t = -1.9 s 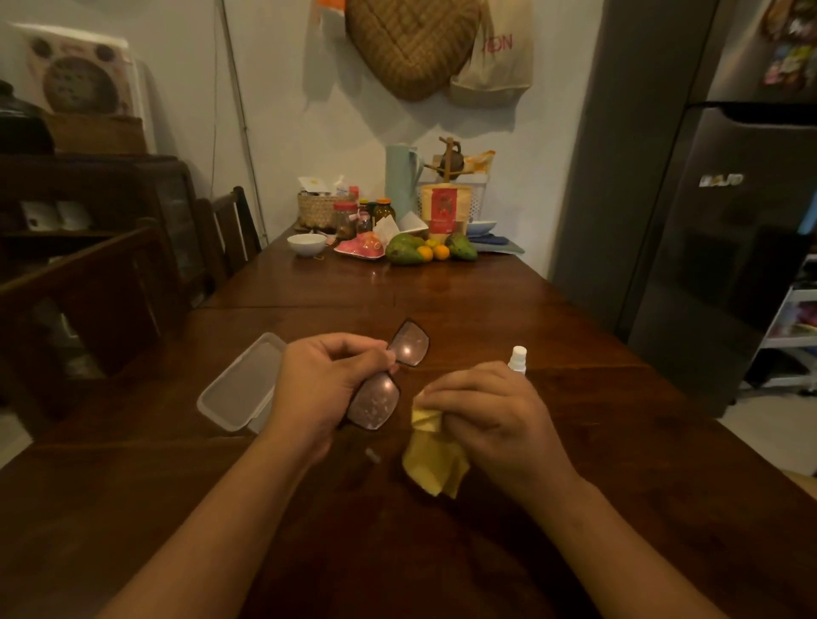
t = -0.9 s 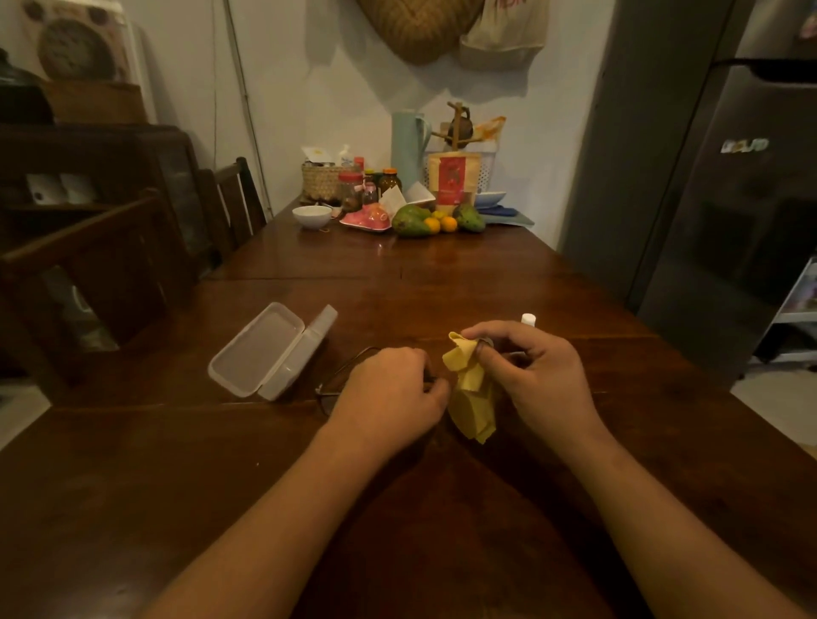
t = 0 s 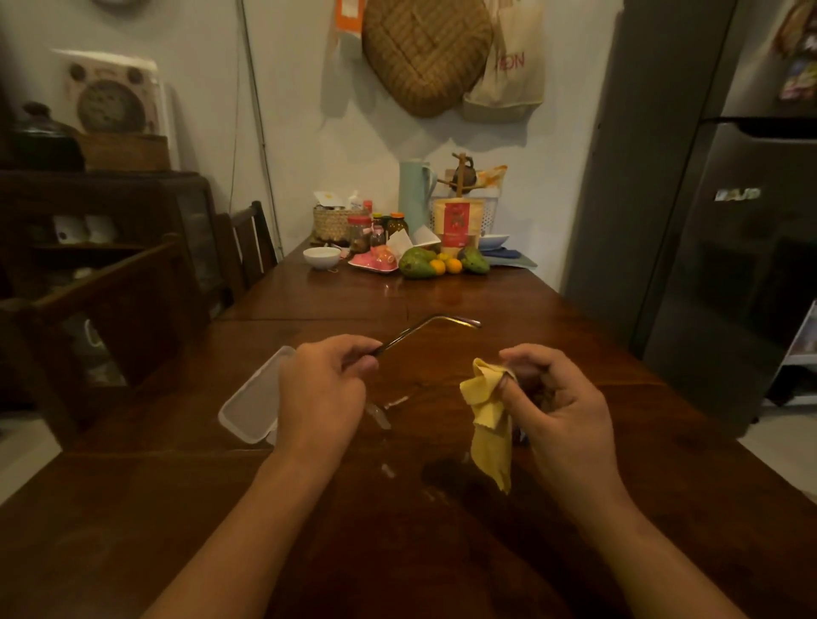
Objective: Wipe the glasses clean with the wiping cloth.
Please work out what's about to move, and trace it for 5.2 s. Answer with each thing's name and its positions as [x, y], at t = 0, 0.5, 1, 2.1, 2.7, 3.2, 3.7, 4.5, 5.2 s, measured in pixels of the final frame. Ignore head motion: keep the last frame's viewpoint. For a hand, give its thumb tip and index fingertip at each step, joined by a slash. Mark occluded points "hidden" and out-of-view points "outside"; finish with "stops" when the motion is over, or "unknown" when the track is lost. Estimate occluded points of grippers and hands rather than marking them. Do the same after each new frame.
dark-framed eyeglasses: [380, 389] [443, 390] [441, 379] [458, 376] [461, 376] [453, 374] [458, 374] [455, 373] [429, 358]
yellow wiping cloth: [490, 419] [463, 426] [438, 396] [439, 366] [470, 378] [466, 373] [456, 444] [456, 437] [456, 428]
left hand: [367, 359]/[384, 336] [391, 357]/[402, 340] [396, 353]/[408, 337] [411, 344]/[413, 337] [420, 359]/[418, 347] [412, 363]/[412, 343] [414, 355]/[408, 339] [407, 356]/[409, 338] [368, 349]/[374, 323]
right hand: [501, 384]/[502, 355] [461, 392]/[456, 372] [440, 415]/[431, 375] [440, 409]/[420, 369] [455, 408]/[419, 369] [454, 406]/[426, 368] [451, 406]/[431, 364] [450, 404]/[435, 388] [469, 392]/[457, 366]

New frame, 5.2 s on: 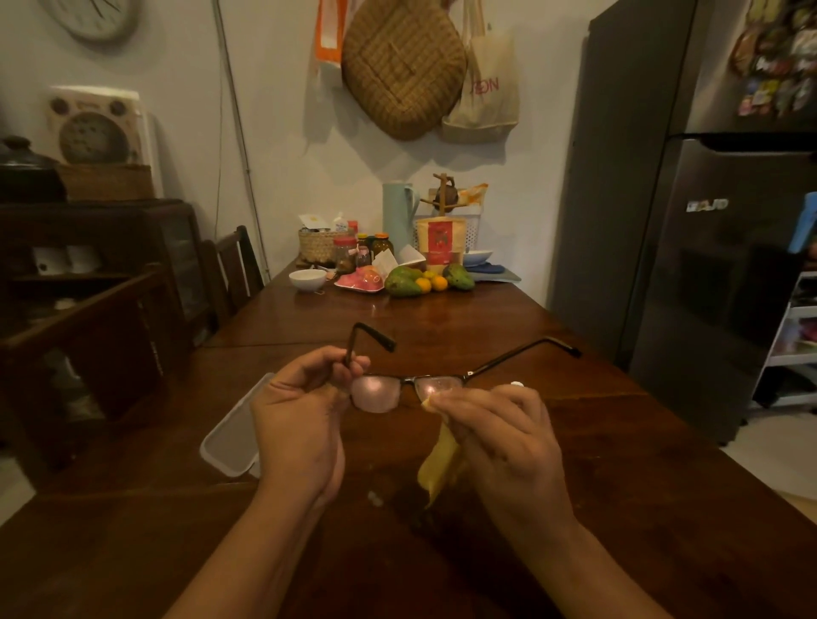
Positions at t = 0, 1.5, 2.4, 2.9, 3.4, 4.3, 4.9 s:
dark-framed eyeglasses: [408, 383] [421, 379] [423, 386] [434, 388] [431, 390] stops
yellow wiping cloth: [438, 453] [444, 384] [474, 434] [465, 403] [456, 408] [473, 461] [477, 457]
left hand: [349, 376]/[352, 351] [357, 364]/[350, 349] [363, 377]/[358, 357] [379, 380]/[372, 365] [375, 379]/[368, 367] [369, 378]/[372, 368] [376, 380]/[379, 366]
right hand: [450, 416]/[437, 390] [465, 418]/[443, 371] [466, 421]/[456, 401] [472, 414]/[453, 382] [468, 425]/[448, 383] [473, 420]/[470, 394] [474, 417]/[465, 389]

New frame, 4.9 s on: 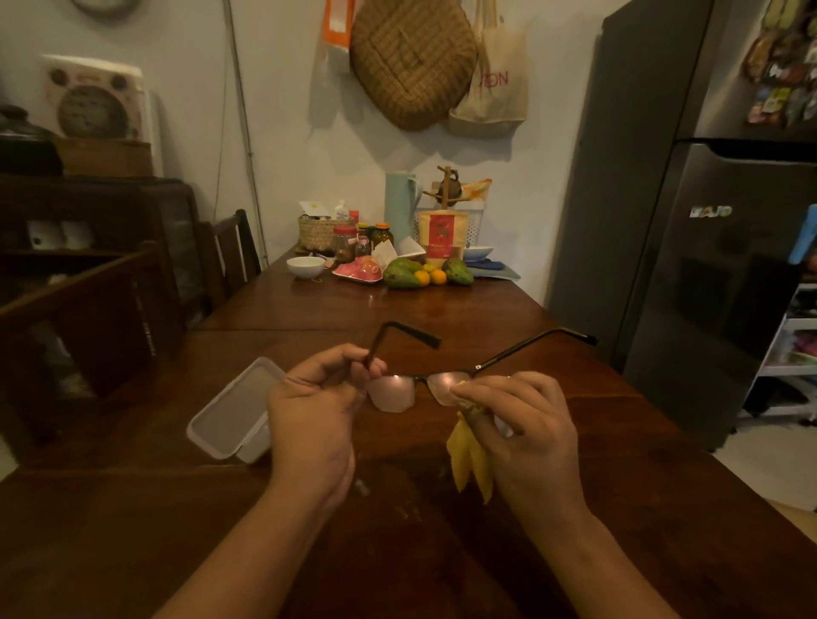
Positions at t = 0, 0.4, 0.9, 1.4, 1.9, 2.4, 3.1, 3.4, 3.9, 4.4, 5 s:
dark-framed eyeglasses: [420, 380] [418, 398] [414, 395] [423, 397] [416, 401] [417, 396] [424, 398] [423, 398] [429, 400] [422, 403] [415, 408]
yellow wiping cloth: [467, 449] [412, 475] [415, 464] [431, 468] [427, 475] [429, 475] [422, 470] [427, 454] [418, 463] [408, 469] [406, 479]
left hand: [368, 367]/[372, 352] [369, 378]/[379, 357] [364, 373]/[371, 351] [372, 372]/[382, 356] [377, 373]/[381, 354] [377, 373]/[381, 352] [378, 374]/[383, 357] [379, 376]/[384, 358] [382, 376]/[389, 363] [376, 386]/[390, 367] [375, 378]/[382, 360]
right hand: [466, 409]/[458, 381] [422, 436]/[409, 400] [423, 435]/[408, 398] [431, 431]/[420, 401] [412, 434]/[397, 403] [415, 430]/[393, 396] [417, 440]/[411, 396] [421, 431]/[397, 397] [414, 436]/[398, 401] [403, 438]/[404, 407] [402, 440]/[391, 407]

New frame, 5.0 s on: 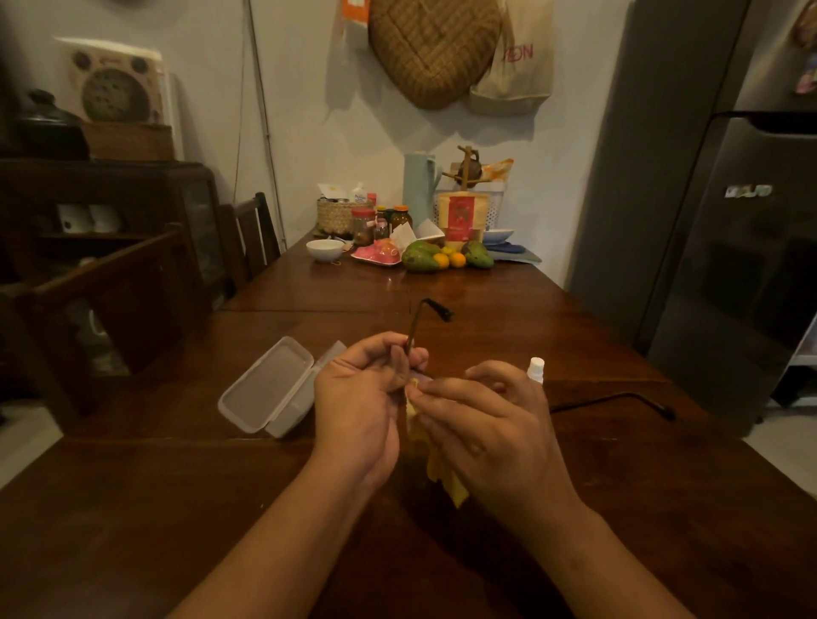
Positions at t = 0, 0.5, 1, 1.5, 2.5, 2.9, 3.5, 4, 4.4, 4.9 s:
dark-framed eyeglasses: [443, 385] [448, 393] [446, 380] [446, 384] [453, 379] [446, 374] [434, 361] [436, 363] stops
yellow wiping cloth: [434, 454] [431, 457] [441, 449] [434, 441] [437, 439] [460, 436] [446, 417] [468, 406] [457, 412] [467, 405]
left hand: [402, 355]/[411, 337] [412, 362]/[421, 341] [403, 356]/[413, 341] [402, 361]/[414, 338] [406, 365]/[416, 343] [389, 361]/[388, 330] [379, 347]/[370, 319] [374, 344]/[366, 317] [380, 344]/[374, 319] [380, 340]/[376, 323]
right hand: [430, 417]/[419, 385] [428, 417]/[420, 388] [443, 420]/[421, 380] [437, 421]/[418, 381] [440, 416]/[425, 377] [466, 404]/[451, 384] [460, 407]/[458, 361] [486, 403]/[478, 373] [461, 402]/[458, 357] [476, 409]/[466, 359]

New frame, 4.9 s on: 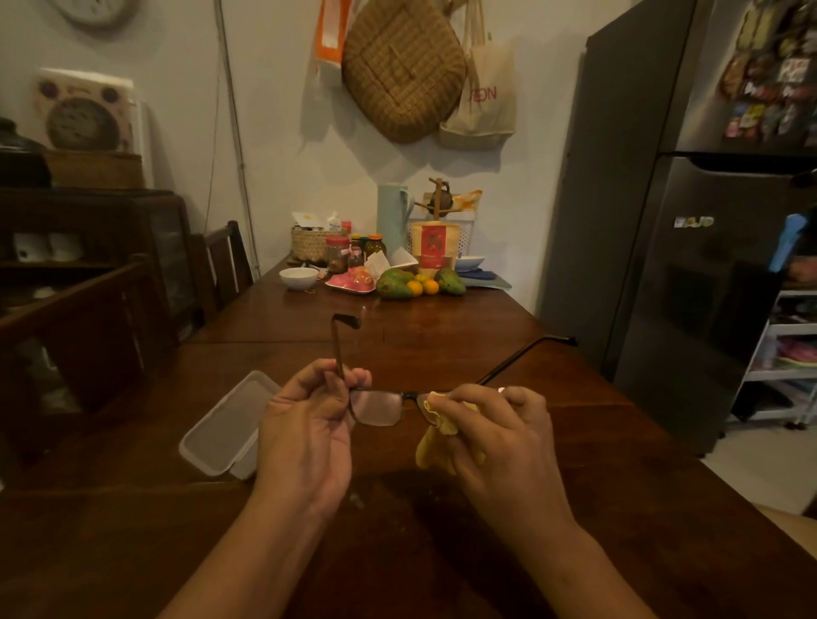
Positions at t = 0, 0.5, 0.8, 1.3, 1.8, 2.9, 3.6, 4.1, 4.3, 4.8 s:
dark-framed eyeglasses: [410, 397] [414, 398] [412, 397] [403, 400] [392, 407] [381, 404] [386, 408] [381, 407] [361, 407] [365, 414]
yellow wiping cloth: [437, 439] [438, 431] [442, 436] [440, 457] [431, 465] [450, 455] [424, 452] [430, 469] [434, 469] [355, 514]
left hand: [348, 376]/[343, 361] [356, 385]/[350, 367] [355, 385]/[348, 366] [343, 382]/[334, 360] [330, 375]/[327, 368] [319, 380]/[313, 362] [333, 388]/[322, 364] [325, 382]/[323, 361] [317, 372]/[317, 358] [351, 406]/[372, 386]
right hand: [446, 442]/[435, 393] [449, 433]/[436, 391] [448, 438]/[445, 393] [450, 439]/[441, 414] [434, 448]/[410, 421] [450, 440]/[432, 420] [435, 447]/[412, 417] [430, 452]/[416, 427] [437, 449]/[423, 425] [368, 521]/[343, 496]

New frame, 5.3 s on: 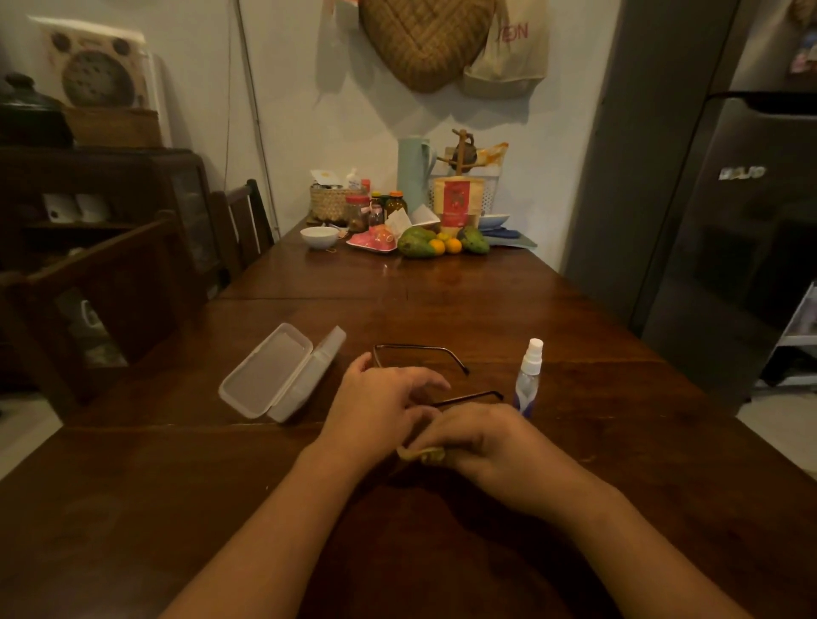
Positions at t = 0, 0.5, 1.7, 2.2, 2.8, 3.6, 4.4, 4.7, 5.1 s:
dark-framed eyeglasses: [411, 378] [394, 386] [433, 371] [425, 374] [426, 366] [419, 360] [415, 366] stops
yellow wiping cloth: [424, 454] [460, 423] [478, 391] [465, 398] [446, 407] [407, 414] [411, 429] [401, 452] [397, 438]
left hand: [443, 401]/[453, 374] [377, 382]/[407, 368] [446, 374]/[459, 375] [442, 379]/[453, 397] [430, 375]/[443, 389] [419, 348]/[425, 355] [421, 349]/[423, 353] [419, 354]/[422, 358] [420, 357]/[422, 362]
right hand: [435, 455]/[402, 444] [458, 403]/[447, 383] [465, 391]/[455, 358] [457, 401]/[439, 361] [455, 407]/[434, 371] [423, 421]/[400, 392] [433, 418]/[413, 377] [423, 439]/[396, 404] [408, 437]/[388, 401]

